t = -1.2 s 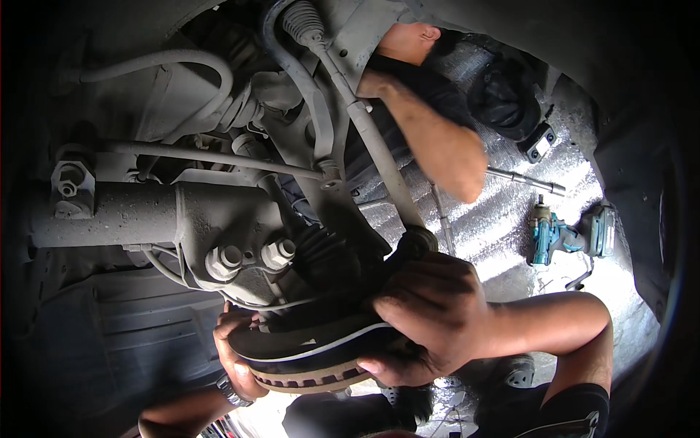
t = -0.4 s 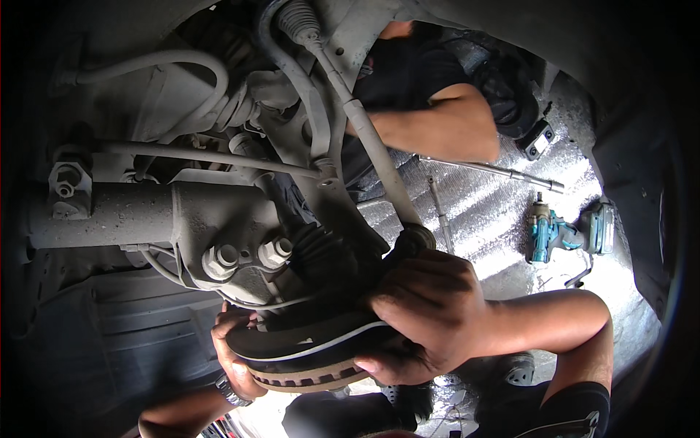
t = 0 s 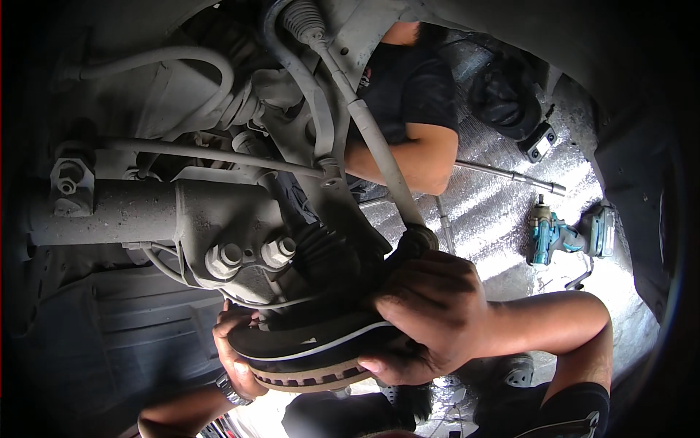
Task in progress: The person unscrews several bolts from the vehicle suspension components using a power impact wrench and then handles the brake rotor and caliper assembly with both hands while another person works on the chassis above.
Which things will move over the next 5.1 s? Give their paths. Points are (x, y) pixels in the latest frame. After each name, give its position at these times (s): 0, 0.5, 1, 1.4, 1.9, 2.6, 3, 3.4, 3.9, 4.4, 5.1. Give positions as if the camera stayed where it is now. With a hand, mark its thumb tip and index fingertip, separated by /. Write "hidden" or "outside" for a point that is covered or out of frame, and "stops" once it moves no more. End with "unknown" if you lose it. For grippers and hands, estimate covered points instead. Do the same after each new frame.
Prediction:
brake rotor and hub assembly: (315, 355) (315, 355) (326, 346) (312, 338) (316, 336) (330, 326) stops
left hand: (235, 365)/(238, 318) (238, 359)/(241, 315) (231, 360)/(235, 302) (245, 342)/(240, 293) (261, 332)/(249, 296) stops

